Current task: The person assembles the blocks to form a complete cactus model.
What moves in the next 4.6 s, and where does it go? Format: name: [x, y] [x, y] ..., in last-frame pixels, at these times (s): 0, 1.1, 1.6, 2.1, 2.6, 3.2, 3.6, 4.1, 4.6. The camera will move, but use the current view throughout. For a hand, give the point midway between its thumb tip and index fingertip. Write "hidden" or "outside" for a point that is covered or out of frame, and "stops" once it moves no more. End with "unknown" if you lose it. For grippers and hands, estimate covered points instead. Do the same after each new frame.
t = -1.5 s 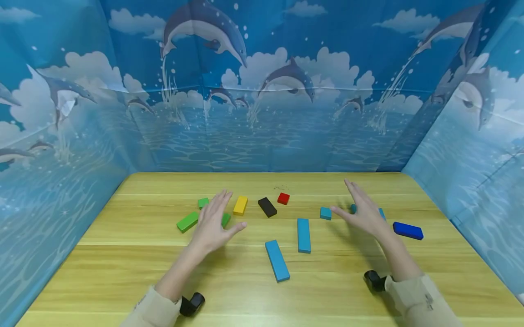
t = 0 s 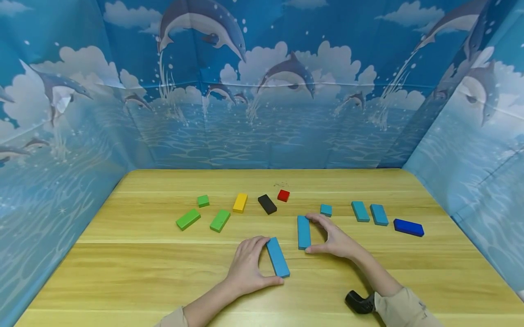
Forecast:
long light blue block: [278, 257] [305, 281] stops
left hand: [285, 258] [312, 280] unknown

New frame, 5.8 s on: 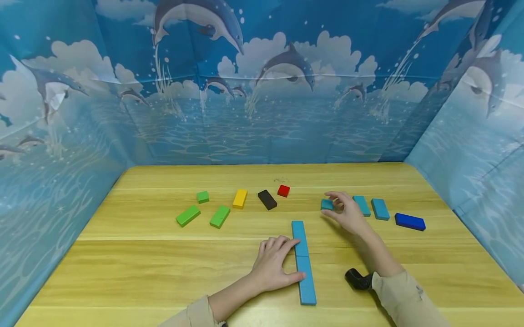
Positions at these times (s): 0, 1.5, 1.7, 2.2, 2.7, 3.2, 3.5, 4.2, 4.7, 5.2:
small light blue square block: [327, 205] [297, 209] [296, 210] [295, 211] stops
right hand: [332, 203] [307, 210] [306, 211] [306, 209] [306, 211] [307, 213] [307, 213] [344, 195] [407, 205] [425, 220]

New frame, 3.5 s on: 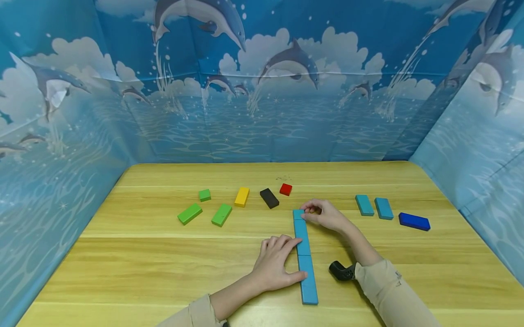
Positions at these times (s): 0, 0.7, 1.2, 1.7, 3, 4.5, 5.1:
dark blue block: [414, 222] [414, 222] [414, 222] [414, 222] [351, 215] [320, 233] [320, 232]
right hand: [310, 213] [347, 195] [412, 206] [430, 221] [367, 217] [334, 234] [335, 232]

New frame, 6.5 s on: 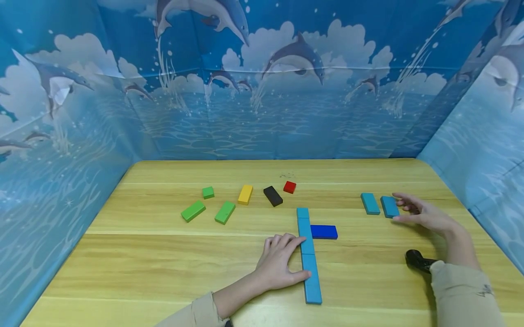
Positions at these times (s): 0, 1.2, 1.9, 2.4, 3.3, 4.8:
medium light blue block: [390, 207] [378, 197] [335, 207] [331, 210] [330, 214] [330, 215]
right hand: [403, 205] [388, 196] [345, 207] [340, 211] [341, 210] [367, 191]

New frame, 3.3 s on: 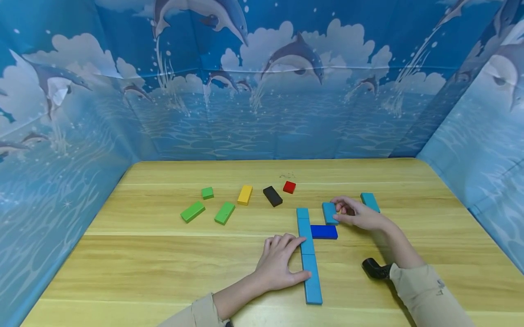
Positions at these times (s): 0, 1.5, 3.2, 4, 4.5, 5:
medium light blue block: [370, 202] [370, 202] [340, 190] [325, 192] stops
right hand: [341, 210] [366, 191] [350, 189] [334, 191] stops

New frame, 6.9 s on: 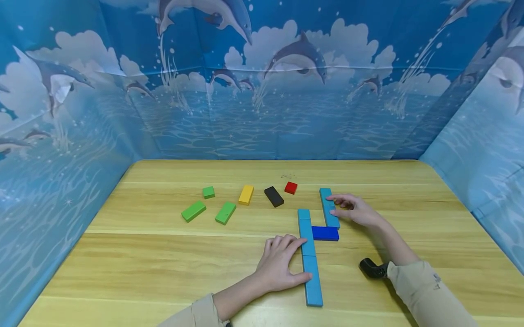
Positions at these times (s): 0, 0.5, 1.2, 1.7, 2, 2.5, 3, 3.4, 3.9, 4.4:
dark brown block: [274, 196] [274, 196] [274, 197] [274, 196] [285, 193] [304, 190] [307, 193] [302, 193] stops
left hand: [318, 256] [296, 214] [283, 195] [284, 196] [294, 193] [313, 191] [316, 193] [311, 192] [308, 195] [307, 196]

